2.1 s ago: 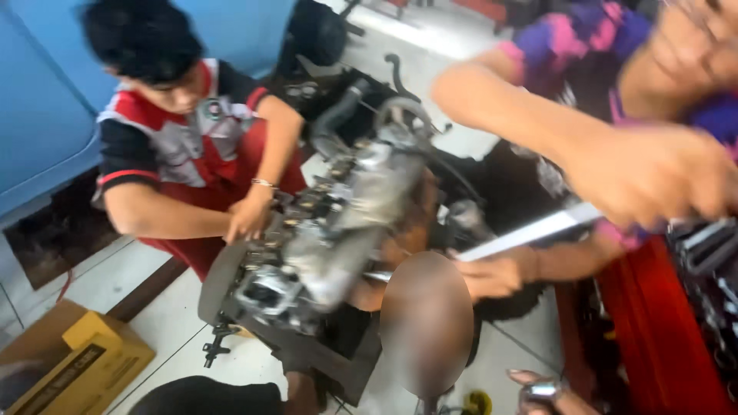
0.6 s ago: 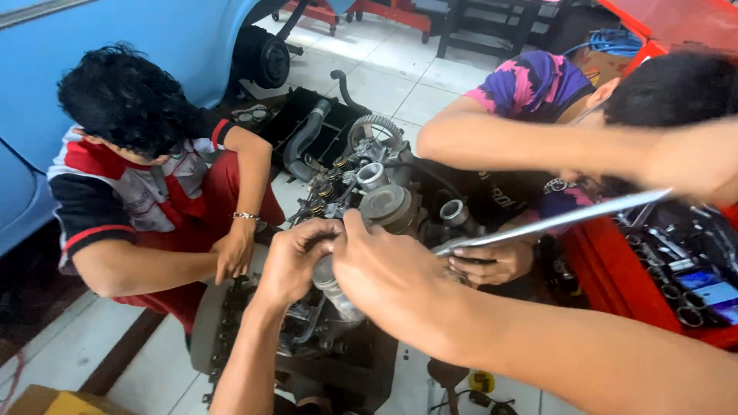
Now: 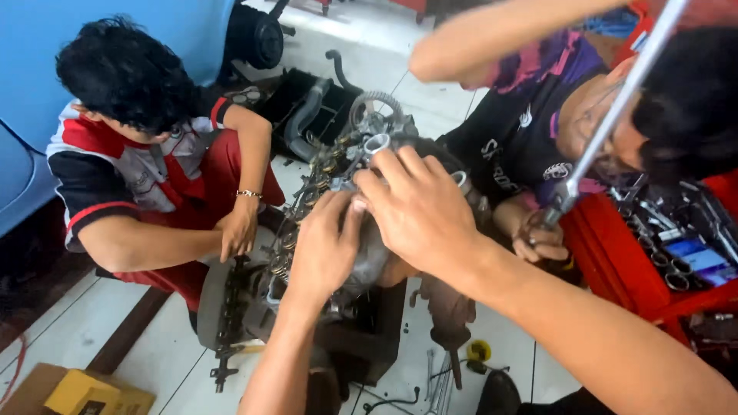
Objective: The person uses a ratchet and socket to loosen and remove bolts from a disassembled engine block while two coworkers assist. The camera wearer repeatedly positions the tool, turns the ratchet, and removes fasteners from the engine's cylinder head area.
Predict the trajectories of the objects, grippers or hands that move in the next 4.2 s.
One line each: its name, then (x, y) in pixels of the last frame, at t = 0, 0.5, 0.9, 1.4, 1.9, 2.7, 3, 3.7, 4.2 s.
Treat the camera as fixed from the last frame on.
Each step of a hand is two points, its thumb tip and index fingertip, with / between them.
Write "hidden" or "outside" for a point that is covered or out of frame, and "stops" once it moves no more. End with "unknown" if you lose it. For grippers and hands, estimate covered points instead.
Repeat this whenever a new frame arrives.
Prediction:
chrome socket wrench: (345, 186) (352, 188) (396, 217) (404, 225) hidden hidden (401, 202) (412, 189) (356, 230)
left hand: (362, 207)/(363, 202) (377, 222)/(367, 196) (373, 219)/(368, 201) (376, 219)/(364, 205) (367, 214)/(345, 200) (381, 206)/(374, 197) (365, 211)/(362, 202) (378, 192)/(376, 177) (348, 220)/(362, 205)
right hand: (363, 203)/(365, 182) (368, 194)/(371, 178) (282, 307)/(280, 272) (345, 210)/(354, 200) (345, 186)/(329, 172) (378, 180)/(380, 156) (381, 172)/(378, 145) (430, 202)/(433, 182) (329, 280)/(353, 248)

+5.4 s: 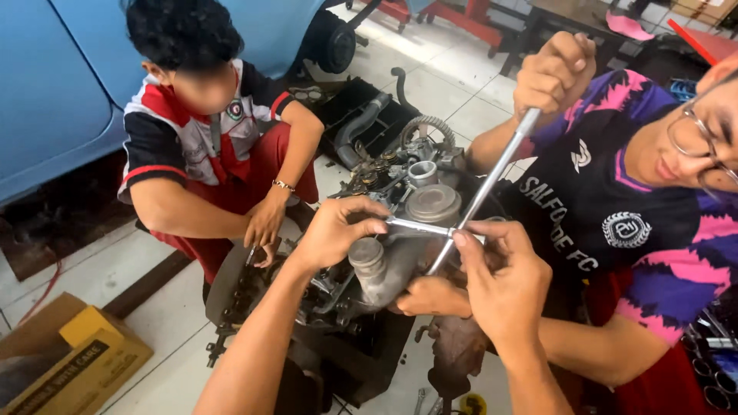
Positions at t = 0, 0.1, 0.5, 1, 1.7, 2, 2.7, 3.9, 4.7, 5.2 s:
chrome socket wrench: (426, 228) (417, 239) (368, 252) (427, 221) (562, 338) (517, 325) (364, 254) (428, 228) (553, 358) (504, 309)
left hand: (384, 229)/(386, 216) (384, 229)/(387, 214) (376, 234)/(386, 224) (379, 219)/(382, 201) (376, 235)/(366, 237) (376, 234)/(368, 236) (368, 232)/(386, 216) (367, 219)/(372, 205) (368, 235)/(358, 233) (397, 234)/(365, 240)
right hand: (460, 235)/(469, 229) (434, 263)/(450, 249) (337, 302)/(350, 284) (447, 237)/(453, 218) (605, 371)/(615, 356) (538, 359)/(556, 339) (327, 303)/(356, 263) (462, 241)/(465, 228) (616, 402)/(620, 379) (548, 351)/(564, 329)

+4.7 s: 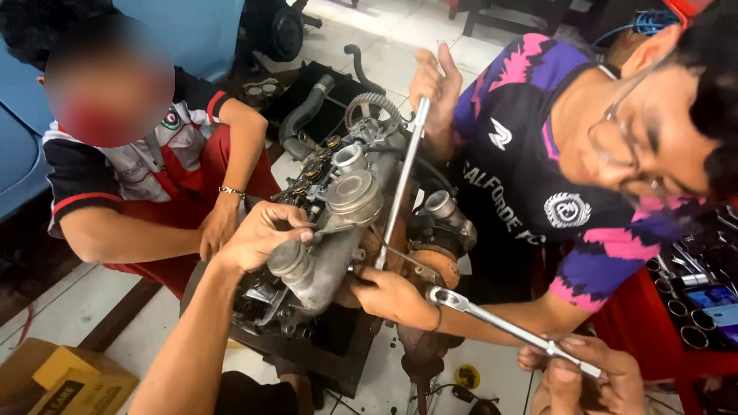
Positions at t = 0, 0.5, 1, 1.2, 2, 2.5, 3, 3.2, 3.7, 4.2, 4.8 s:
chrome socket wrench: (512, 330) (454, 289) (435, 268) (383, 263) (331, 233) (328, 230) (330, 233) (352, 221) (352, 230) stops
left hand: (309, 236)/(299, 236) (336, 231)/(304, 242) (322, 242)/(318, 245) (325, 242)/(315, 247) (329, 215)/(333, 199) (336, 223)/(341, 201) (331, 213)/(338, 199) (326, 204)/(328, 178) (337, 204)/(343, 188) (342, 211)/(347, 198) (336, 207)/(343, 194)
right hand: (573, 365)/(576, 340) (498, 327)/(512, 301) (466, 299)/(471, 284) (406, 285)/(418, 272) (303, 275)/(309, 256) (306, 276)/(314, 253) (170, 305)/(167, 280) (241, 254)/(218, 231) (262, 230)/(234, 208) outside/(113, 370) (183, 316)/(124, 296)

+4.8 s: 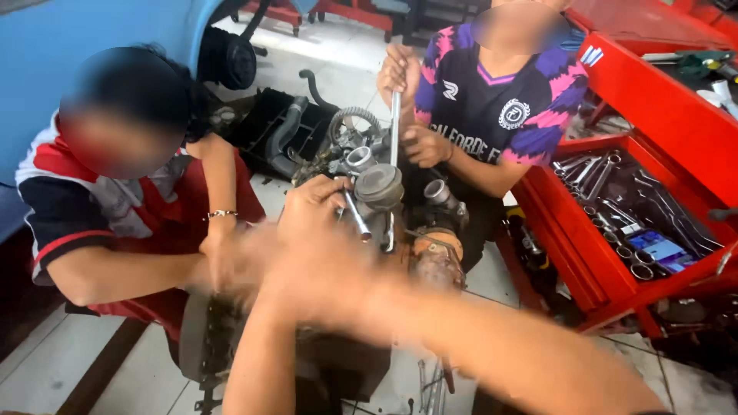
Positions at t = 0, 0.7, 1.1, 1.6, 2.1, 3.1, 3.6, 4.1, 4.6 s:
chrome socket wrench: (356, 214) (354, 212) (352, 212) (354, 215) (356, 215) hidden hidden hidden (291, 219)
left hand: (340, 195)/(345, 183) (342, 199)/(346, 184) (342, 202)/(346, 186) (342, 200)/(346, 186) (344, 201)/(346, 188) (344, 196)/(342, 190) (343, 195)/(345, 185) (337, 207)/(342, 182) (304, 191)/(307, 168)
right hand: (245, 278)/(203, 254) (342, 220)/(367, 169) (342, 210)/(362, 172) (343, 212)/(363, 176) (337, 249)/(383, 177) (350, 187)/(366, 171) (347, 198)/(351, 184) (332, 225)/(344, 187) (273, 274)/(274, 259)

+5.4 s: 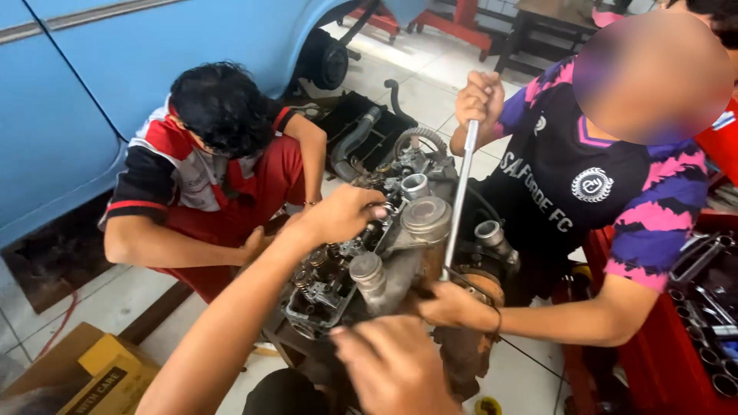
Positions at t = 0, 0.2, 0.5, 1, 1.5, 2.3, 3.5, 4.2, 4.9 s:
chrome socket wrench: (381, 219) (387, 216) (389, 220) (396, 221) hidden hidden hidden hidden (361, 177)
left hand: (383, 210)/(385, 201) (381, 217)/(385, 204) (380, 220)/(384, 210) (387, 222)/(393, 211) (386, 202)/(374, 209) (377, 181)/(368, 186) (389, 209)/(367, 213) (387, 209)/(363, 213) (345, 183)/(339, 195)
right hand: (343, 359)/(337, 331) (433, 292)/(427, 272) (443, 227)/(443, 210) (412, 204)/(419, 209) (406, 196)/(422, 204) (406, 191)/(424, 202) (394, 200)/(423, 209) (394, 201)/(420, 207) (402, 204)/(415, 215)

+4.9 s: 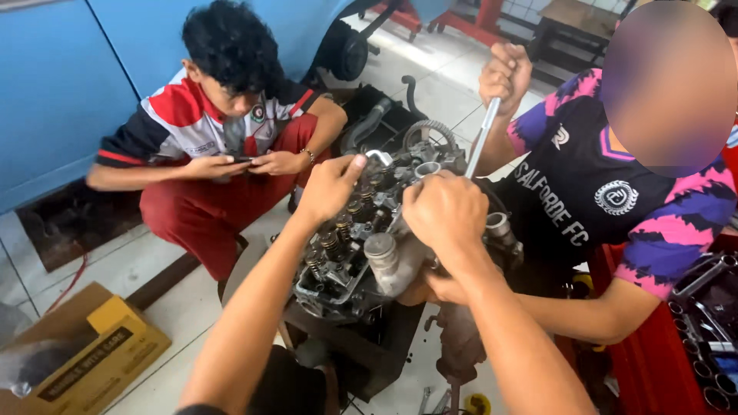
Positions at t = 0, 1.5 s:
chrome socket wrench: (379, 158) (388, 193)
left hand: (365, 161)/(357, 174) (377, 202)/(382, 195)
right hand: (419, 183)/(430, 196) (396, 187)/(395, 187)

